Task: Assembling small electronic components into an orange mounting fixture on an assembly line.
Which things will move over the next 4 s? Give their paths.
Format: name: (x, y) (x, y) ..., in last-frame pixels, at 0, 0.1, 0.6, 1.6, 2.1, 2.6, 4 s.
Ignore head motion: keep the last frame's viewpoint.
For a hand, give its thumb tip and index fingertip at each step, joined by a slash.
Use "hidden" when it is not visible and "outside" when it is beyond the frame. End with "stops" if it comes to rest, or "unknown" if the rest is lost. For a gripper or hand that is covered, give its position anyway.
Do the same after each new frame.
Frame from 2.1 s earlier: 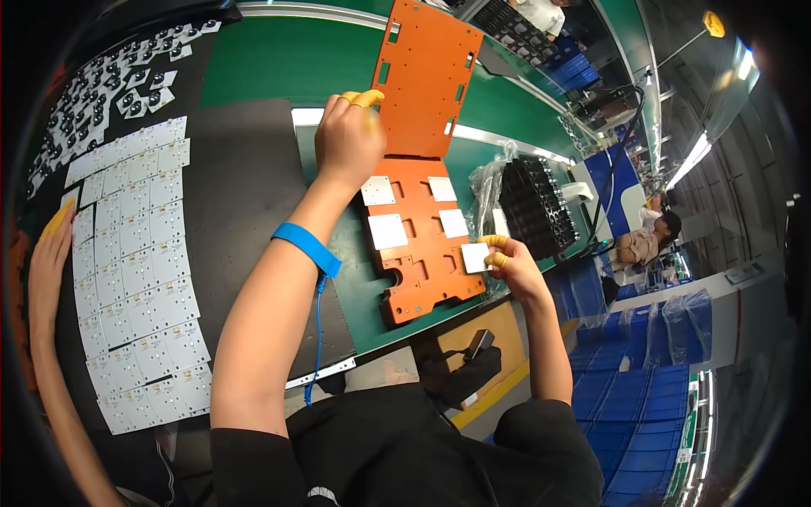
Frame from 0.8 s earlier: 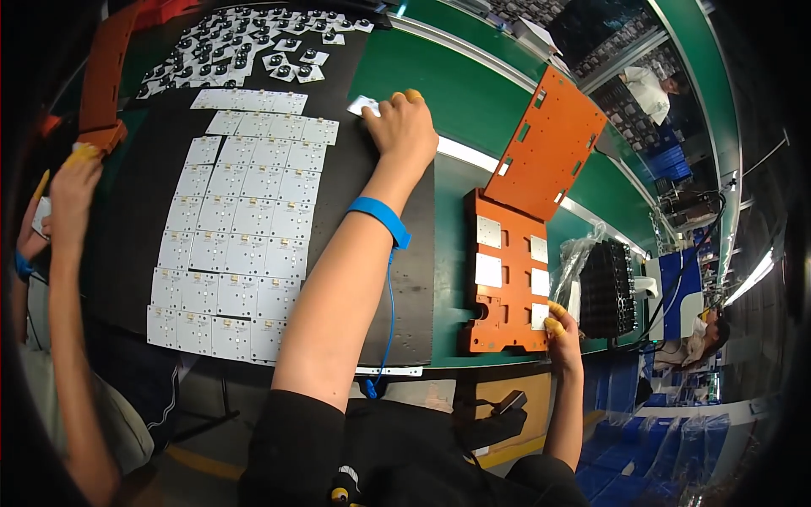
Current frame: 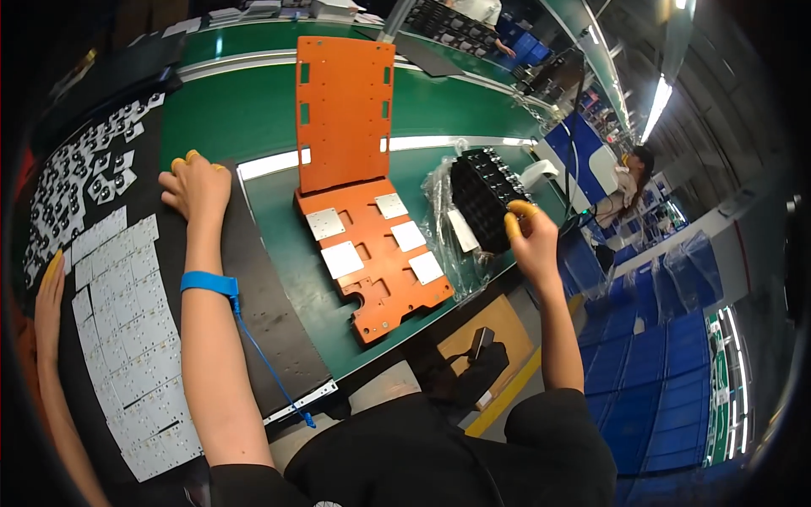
white square circuit board: (194, 176) (199, 174) (215, 168) (347, 162) (351, 171) (357, 171) (358, 169)
small black lens: hidden hidden hidden (366, 168) (356, 186) stops
left hand: (207, 168)/(195, 161) (207, 170)/(198, 158) (221, 168)/(202, 171) (344, 175)/(348, 150) (340, 181)/(345, 165) (344, 189)/(353, 166) (345, 186)/(351, 167)
right hand: (503, 224)/(504, 215) (535, 209)/(542, 201) (537, 208)/(543, 198) (369, 181)/(370, 160) (363, 197)/(362, 180) (363, 194)/(363, 179) (364, 190)/(365, 181)

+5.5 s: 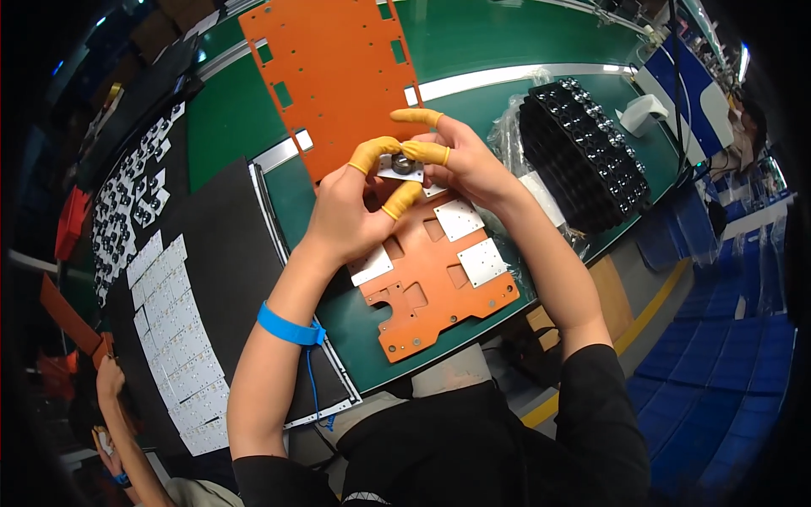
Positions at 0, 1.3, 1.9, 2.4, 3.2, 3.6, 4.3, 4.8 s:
orange hinged fixture with label: (408, 226) (408, 226) (408, 226) (396, 206) (440, 193) (446, 182) (445, 229) (447, 231)
white square circuit board: (400, 167) (385, 306) (391, 309) (391, 309) (391, 309) (391, 309) hidden hidden
left hand: (414, 186)/(398, 144) (376, 306)/(376, 332) (273, 195)/(259, 180) (279, 119)/(285, 101) (346, 107)/(363, 108) (360, 110)/(382, 108) (339, 107)/(355, 100) (370, 132)/(376, 133)
right hand: (409, 153)/(394, 123) (408, 127)/(391, 124) (433, 107)/(426, 87) (424, 117)/(418, 94) (508, 76)/(454, 84) (562, 72)/(500, 69) (566, 334)/(556, 338) (492, 223)/(498, 185)

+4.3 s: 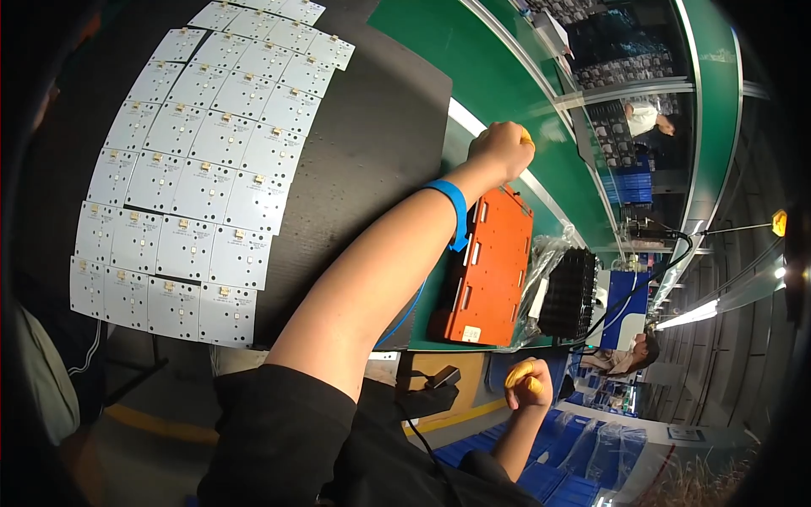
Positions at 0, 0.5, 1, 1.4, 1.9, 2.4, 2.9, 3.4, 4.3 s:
orange hinged fixture with label: (492, 269) (492, 270) (488, 275) (490, 279) (479, 273) (496, 287) (521, 224) (222, 63) (445, 106)
left hand: (522, 147)/(523, 150) (506, 172)/(500, 173) (507, 178)/(501, 177) (503, 177)/(497, 177) (497, 171)/(491, 172) (503, 161)/(496, 163) (515, 164)/(504, 166) (524, 159)/(515, 167) (519, 150)/(515, 167)
right hand: (531, 377)/(515, 378) (513, 288)/(528, 270) (539, 290)/(512, 279) (535, 317)/(514, 294) (508, 309)/(501, 290) (521, 325)/(511, 294) (543, 297)/(534, 253) (381, 157)/(332, 118) (386, 173)/(327, 116)

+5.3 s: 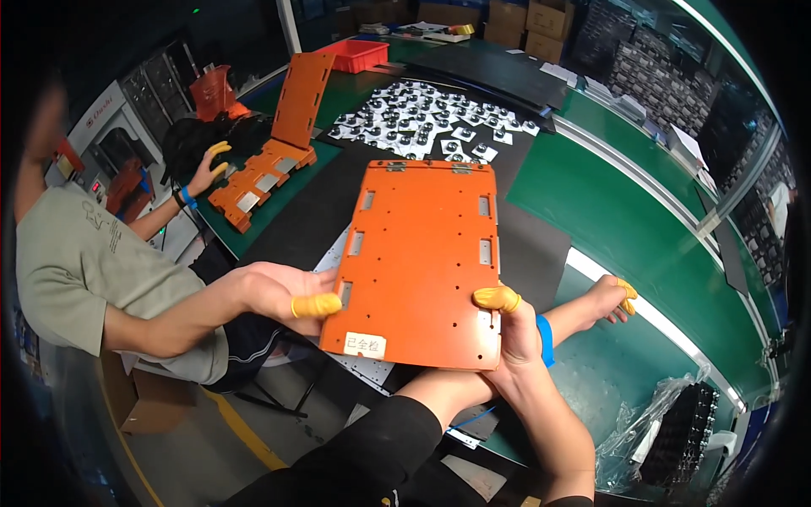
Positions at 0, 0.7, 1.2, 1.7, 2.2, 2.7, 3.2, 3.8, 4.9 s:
orange hinged fixture with label: (421, 262) (185, 149) (185, 149) (185, 149) (185, 149) (185, 149) hidden hidden hidden
left hand: (598, 272)/(601, 283) (627, 299)/(633, 306) (625, 305)/(629, 313) (622, 306)/(629, 313) (622, 308)/(628, 316) (619, 312)/(625, 320) (617, 314)/(624, 321) stops
right hand: (480, 297)/(456, 268) (404, 350)/(388, 351) (387, 374)/(393, 366) stops

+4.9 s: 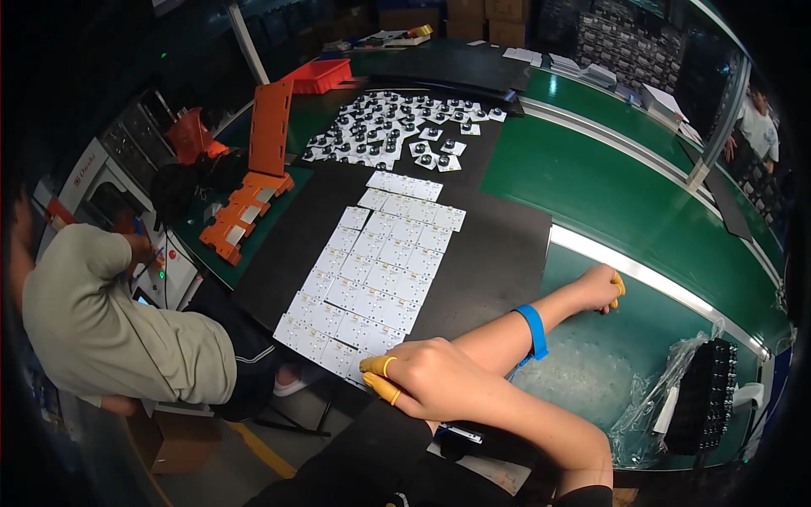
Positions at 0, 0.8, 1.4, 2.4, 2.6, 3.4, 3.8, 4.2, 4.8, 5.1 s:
orange hinged fixture: hidden (160, 141) (237, 255) (530, 210) (654, 212) (505, 159) (591, 214) (611, 355) (593, 349) (594, 351)
left hand: (616, 289)/(621, 295) (614, 290)/(619, 295) (615, 292)/(622, 295) (614, 256)/(621, 262) (601, 183)/(608, 192) (433, 108)/(476, 65) (532, 99)/(563, 91) (572, 196)/(583, 199) (578, 226)/(581, 222) (594, 247)/(590, 244)

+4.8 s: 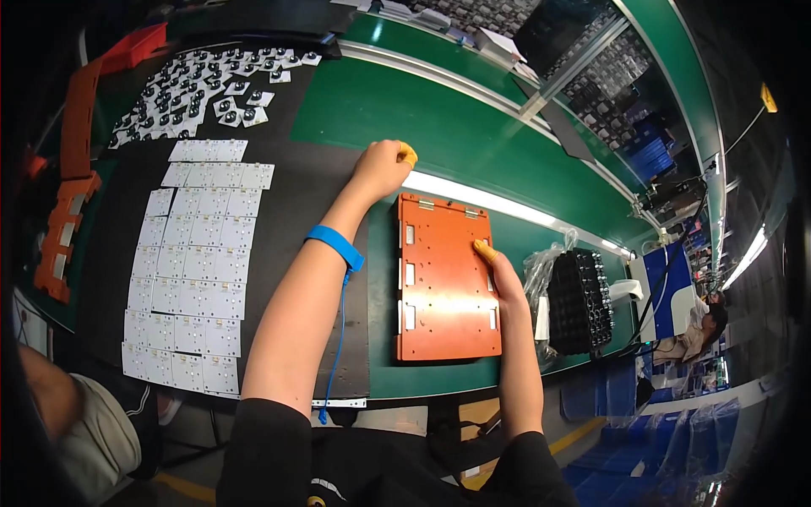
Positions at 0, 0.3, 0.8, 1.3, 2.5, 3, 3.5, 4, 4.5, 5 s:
orange hinged fixture: (446, 279) (447, 281) (445, 285) (441, 281) (448, 243) (446, 228) (437, 222) stops
white circuit board with black lens: hidden hidden hidden hidden (413, 234) (413, 234) (411, 230) (428, 238) (420, 170) (310, 98)
white circuit board with black lens: hidden hidden hidden hidden (411, 276) (411, 276) (411, 276) (415, 264) (426, 205) hidden
left hand: (405, 160)/(408, 156) (426, 179)/(420, 177) (429, 197)/(412, 197) (414, 179)/(410, 177) (444, 140)/(455, 151) (430, 149)/(437, 132) (426, 149)/(431, 148) (429, 147)/(435, 151) (433, 149)/(438, 152) (420, 143)/(432, 145)
right hand: (481, 241)/(467, 243) (478, 240)/(465, 252) (477, 242)/(470, 252) (449, 352)/(456, 294) (493, 209)/(505, 195) (424, 255)/(414, 243) (415, 263)/(404, 258) (437, 247)/(428, 243) (446, 180)/(441, 181) (321, 88)/(312, 89)

